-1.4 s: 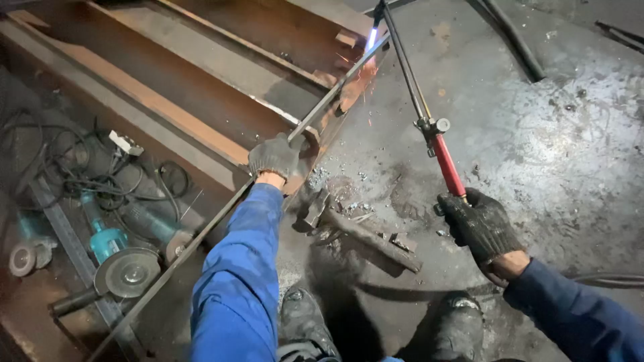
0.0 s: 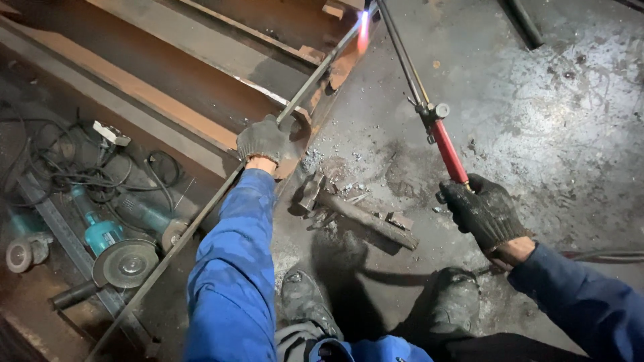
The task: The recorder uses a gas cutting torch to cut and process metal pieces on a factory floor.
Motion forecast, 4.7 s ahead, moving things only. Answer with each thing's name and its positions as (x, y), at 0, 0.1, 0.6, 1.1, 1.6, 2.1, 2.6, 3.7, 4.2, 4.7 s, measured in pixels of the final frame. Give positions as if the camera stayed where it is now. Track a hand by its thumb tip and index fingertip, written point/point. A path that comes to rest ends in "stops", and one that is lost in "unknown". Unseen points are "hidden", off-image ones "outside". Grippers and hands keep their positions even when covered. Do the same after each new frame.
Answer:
red-handled gas cutting torch: (438, 129) (439, 127) (441, 127) (439, 129) (447, 134) (443, 140) (446, 135) (447, 132) (447, 129) (454, 129)
right hand: (444, 186)/(442, 193) (445, 185)/(443, 191) (445, 186)/(443, 194) (446, 189)/(445, 194) (453, 192)/(450, 199) (452, 195)/(449, 204) (454, 191)/(451, 199) (457, 189)/(455, 200) (457, 188)/(459, 197) (462, 187)/(462, 193)

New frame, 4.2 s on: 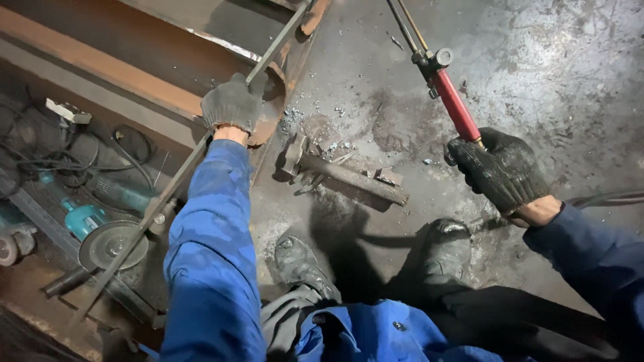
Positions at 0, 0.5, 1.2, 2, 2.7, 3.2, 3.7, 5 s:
red-handled gas cutting torch: (440, 78) (448, 77) (450, 80) (447, 78) (451, 70) (439, 49) (433, 40) (444, 33)
long thin steel bar: (254, 74) (253, 75) (253, 76) (254, 78) (253, 79) (252, 72) (249, 65) (252, 59)
left hand: (262, 75)/(242, 88) (262, 74)/(242, 87) (262, 77)/(242, 88) (256, 88)/(243, 89) (259, 82)/(241, 91) (257, 73)/(241, 84) (252, 68)/(238, 79) (261, 62)/(243, 71)
right hand: (452, 146)/(454, 156) (458, 145)/(458, 150) (464, 147)/(464, 151) (465, 146)/(470, 145) (464, 142)/(468, 143) (453, 121)/(453, 131) (450, 112)/(451, 121) (454, 103)/(457, 107)

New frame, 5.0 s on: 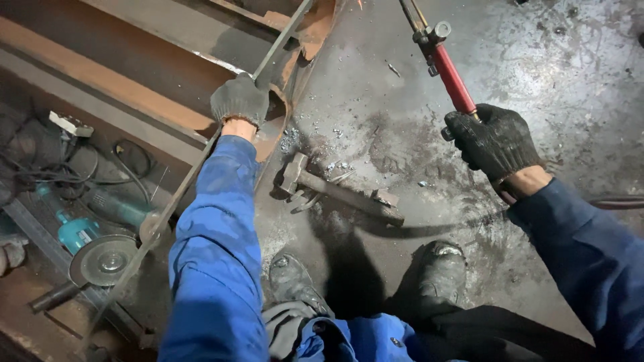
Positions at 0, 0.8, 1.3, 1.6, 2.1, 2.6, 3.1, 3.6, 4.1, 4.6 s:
red-handled gas cutting torch: (440, 53) (435, 57) (433, 59) (429, 67) (429, 65) (437, 57) (425, 69) (427, 71) (428, 71) (436, 75)
right hand: (450, 118)/(453, 122) (448, 125)/(454, 121) (450, 127)/(453, 131) (449, 131)/(455, 135) (449, 131)/(455, 133) (454, 126)/(457, 130) (443, 136)/(448, 142) (442, 137)/(448, 143) (443, 137)/(448, 147) (451, 139)/(454, 145)

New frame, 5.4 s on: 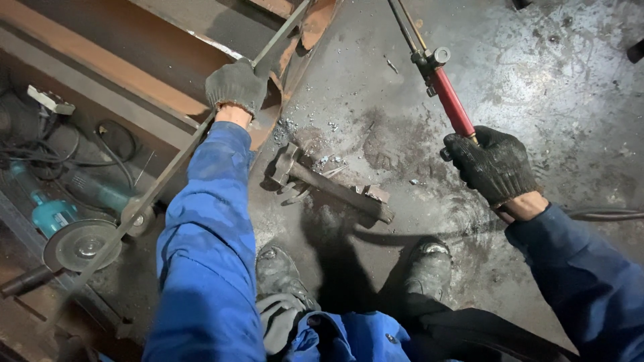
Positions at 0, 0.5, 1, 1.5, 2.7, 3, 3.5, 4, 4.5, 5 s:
red-handled gas cutting torch: (439, 75) (439, 74) (440, 70) (440, 70) (445, 65) (443, 67) (441, 69) (448, 62) (450, 59) (451, 57)
right hand: (449, 140)/(450, 147) (449, 139)/(452, 141) (450, 137)/(453, 141) (450, 137)/(452, 143) (453, 131)/(455, 132) (453, 133)/(455, 133) (451, 135)/(452, 141) (454, 129)/(457, 131) (455, 127)/(457, 131) (457, 124)/(457, 130)

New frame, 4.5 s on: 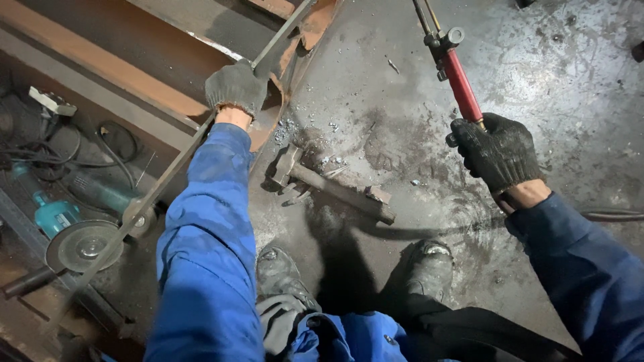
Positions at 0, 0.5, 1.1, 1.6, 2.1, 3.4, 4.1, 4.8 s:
red-handled gas cutting torch: (451, 57) (452, 55) (452, 53) (452, 54) (446, 62) (446, 71) (441, 73) (440, 74)
right hand: (456, 125)/(457, 129) (458, 123)/(458, 128) (456, 121)/(456, 130) (458, 122)/(458, 124) (454, 127)/(455, 131) (455, 137)/(456, 144) stops

